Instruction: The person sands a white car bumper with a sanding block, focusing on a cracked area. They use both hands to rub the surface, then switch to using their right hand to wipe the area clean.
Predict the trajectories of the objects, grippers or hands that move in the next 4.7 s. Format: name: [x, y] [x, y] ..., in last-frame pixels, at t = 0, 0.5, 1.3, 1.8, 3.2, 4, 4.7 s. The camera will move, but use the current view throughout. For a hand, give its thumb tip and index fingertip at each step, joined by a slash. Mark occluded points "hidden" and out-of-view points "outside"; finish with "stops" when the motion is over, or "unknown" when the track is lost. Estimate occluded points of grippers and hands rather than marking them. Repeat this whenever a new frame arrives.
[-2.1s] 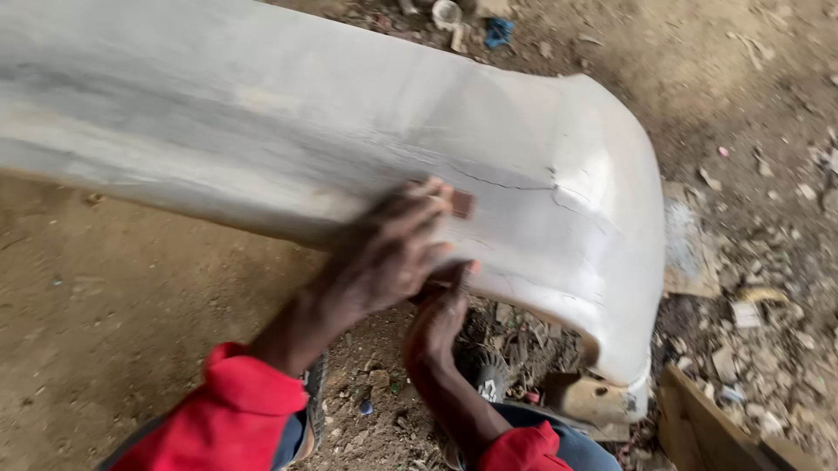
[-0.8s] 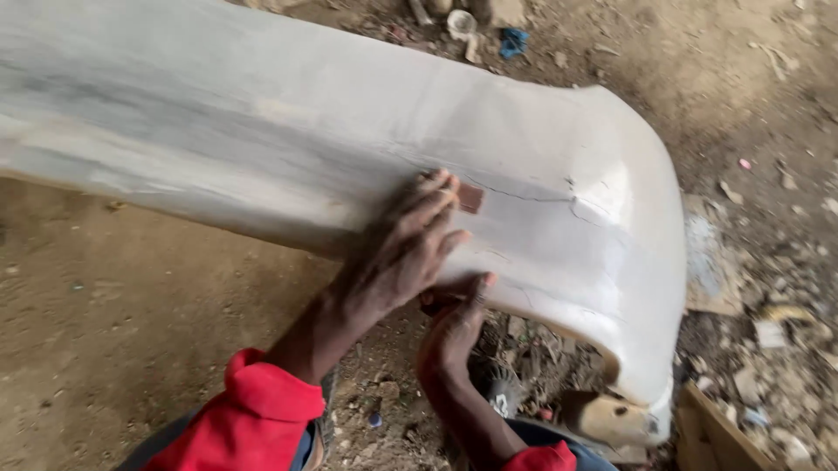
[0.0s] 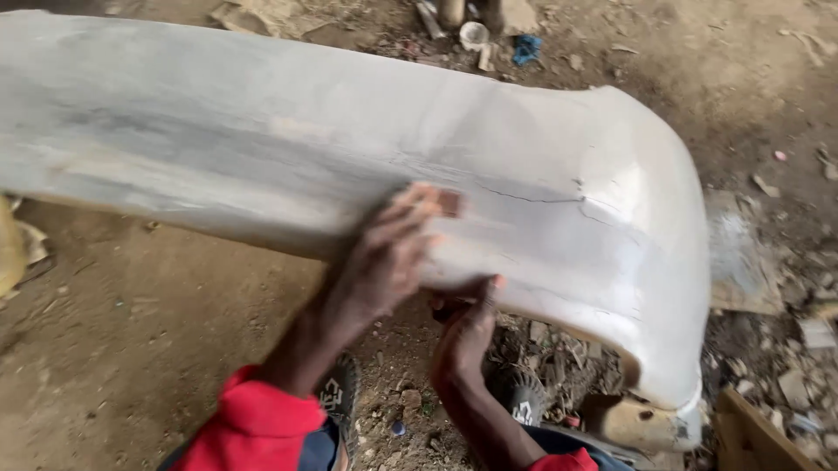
small reddish-brown sanding block: [446, 203] [489, 211] [407, 194] [404, 180] [337, 100] [421, 206] [402, 214]
left hand: [434, 239]/[440, 222] [490, 249]/[480, 217] [409, 200]/[415, 186] [406, 206]/[389, 181] [323, 123]/[313, 101] [411, 222]/[415, 192] [417, 218]/[407, 202]
right hand: [500, 285]/[452, 296] [501, 283]/[451, 286] [503, 274]/[450, 282] [502, 278]/[454, 285] [515, 276]/[467, 275] [499, 284]/[449, 288] [504, 283]/[457, 291]

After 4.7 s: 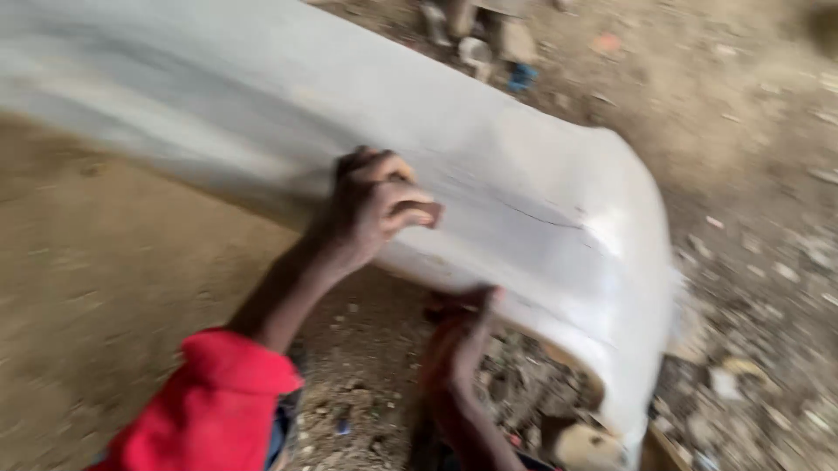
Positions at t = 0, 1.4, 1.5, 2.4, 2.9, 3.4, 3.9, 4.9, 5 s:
small reddish-brown sanding block: [420, 212] [470, 227] [442, 209] [419, 202] [392, 187] [429, 203] [422, 201] [431, 196] [393, 183]
left hand: [433, 219]/[428, 201] [463, 239]/[475, 213] [440, 223]/[439, 194] [426, 213]/[421, 190] [399, 205]/[392, 176] [433, 217]/[439, 191] [425, 209]/[431, 188] [438, 207]/[441, 189] [399, 193]/[398, 166]

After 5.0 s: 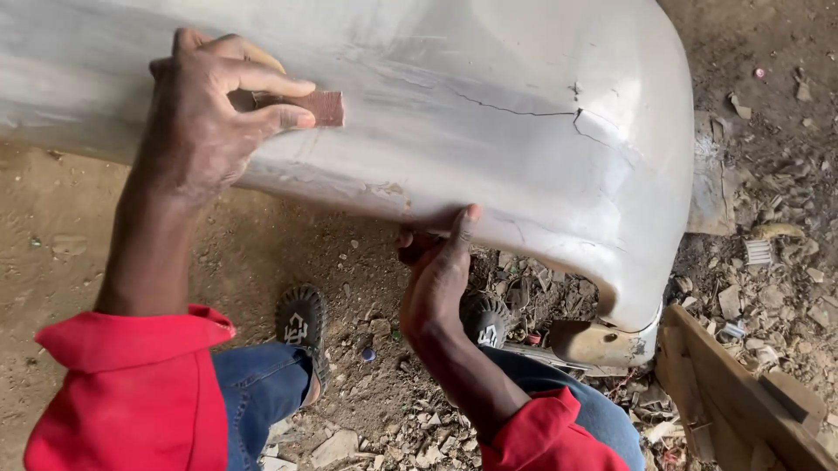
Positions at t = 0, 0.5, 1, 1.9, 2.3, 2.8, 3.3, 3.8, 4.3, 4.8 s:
small reddish-brown sanding block: [308, 107] [336, 117] [411, 132] [336, 117] [387, 119] [347, 171] [379, 174] [391, 163] [398, 159] [407, 161]
left hand: [319, 118]/[308, 82] [347, 122]/[347, 100] [410, 137]/[413, 114] [351, 127]/[343, 96] [400, 116]/[389, 111] [333, 179]/[331, 147] [380, 210]/[371, 160] [398, 198]/[381, 148] [391, 191]/[388, 141] [393, 194]/[396, 148]
right hand: [475, 217]/[427, 218] [477, 221]/[431, 220] [480, 223]/[424, 228] [478, 219]/[425, 217] [479, 220]/[430, 220] [476, 208]/[416, 224] [479, 199]/[424, 218] [484, 187]/[425, 217] [481, 195]/[431, 239] [475, 199]/[408, 232]

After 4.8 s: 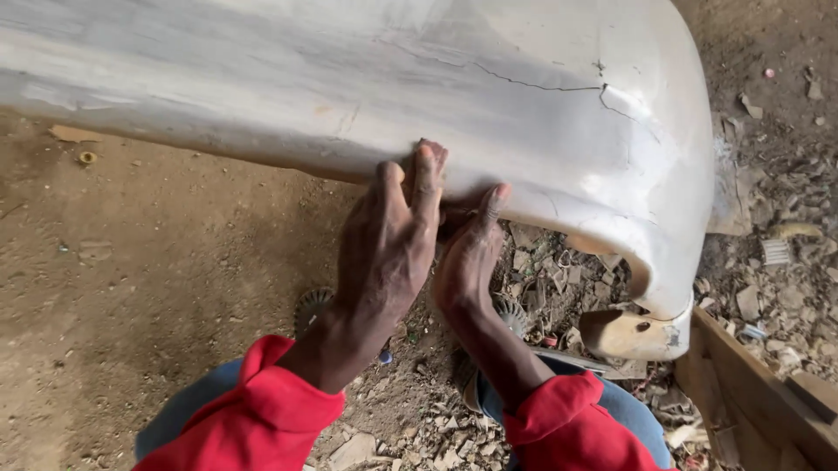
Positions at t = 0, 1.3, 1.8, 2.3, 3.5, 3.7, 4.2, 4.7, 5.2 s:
small reddish-brown sanding block: [433, 158] [432, 144] [435, 164] [436, 160] [437, 168] [451, 196] [433, 139] [447, 174] [448, 168]
left hand: [418, 191]/[424, 146] [424, 174]/[419, 130] [418, 201]/[423, 151] [421, 196]/[423, 148] [424, 204]/[426, 157] [428, 234]/[437, 185] [429, 134]/[428, 157] [436, 215]/[433, 163] [433, 209]/[434, 158]
right hand: [500, 194]/[433, 228] [499, 184]/[460, 229] [503, 185]/[463, 230] [500, 187]/[464, 234] [499, 191]/[465, 238] [504, 190]/[456, 231] [501, 194]/[432, 218] [502, 191]/[446, 220] [503, 185]/[432, 207]

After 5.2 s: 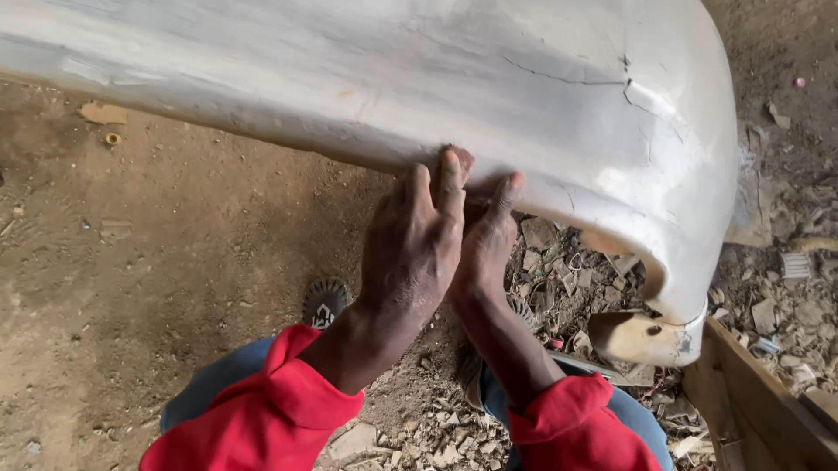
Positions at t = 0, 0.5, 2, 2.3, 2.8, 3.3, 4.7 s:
small reddish-brown sanding block: [460, 162] [460, 164] [457, 147] [456, 141] [460, 161] [465, 151] [458, 156]
left hand: [443, 202]/[446, 151] [440, 204]/[448, 152] [457, 182]/[442, 135] [462, 171]/[444, 127] [464, 195]/[451, 154] [466, 184]/[453, 145] [463, 184]/[448, 145]
right hand: [514, 181]/[442, 201] [511, 177]/[462, 210] [509, 181]/[482, 228] [508, 186]/[455, 194] [506, 189]/[453, 199] [510, 177]/[455, 194] [509, 181]/[450, 193]

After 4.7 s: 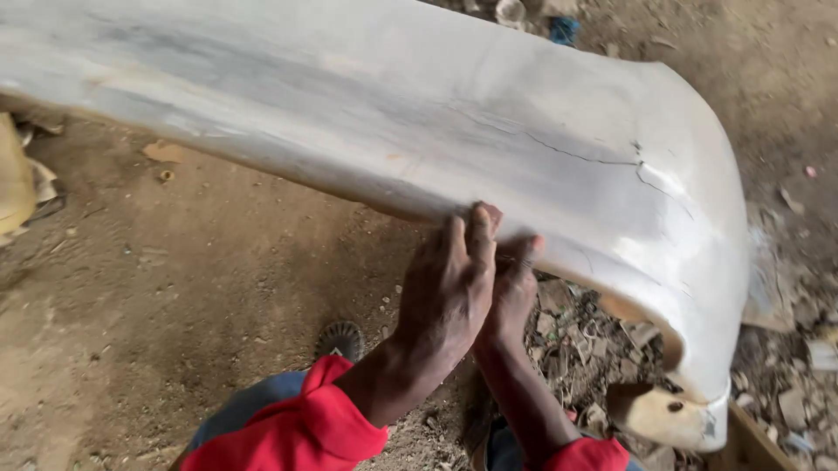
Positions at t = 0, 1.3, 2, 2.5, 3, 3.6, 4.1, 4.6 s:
small reddish-brown sanding block: [488, 217] [482, 203] [480, 200] [484, 213] [482, 197] [486, 206] [486, 194] [474, 183]
left hand: [491, 242]/[480, 207] [485, 217]/[473, 189] [476, 226]/[466, 186] [472, 243]/[469, 198] [480, 216]/[470, 183] [475, 232]/[473, 191] [476, 218]/[477, 181] [478, 206]/[467, 175]
right hand: [532, 244]/[476, 248] [538, 241]/[476, 239] [541, 236]/[473, 239] [541, 234]/[478, 239] [542, 233]/[475, 230] [535, 237]/[469, 253] [540, 227]/[468, 239] [539, 219]/[472, 233]

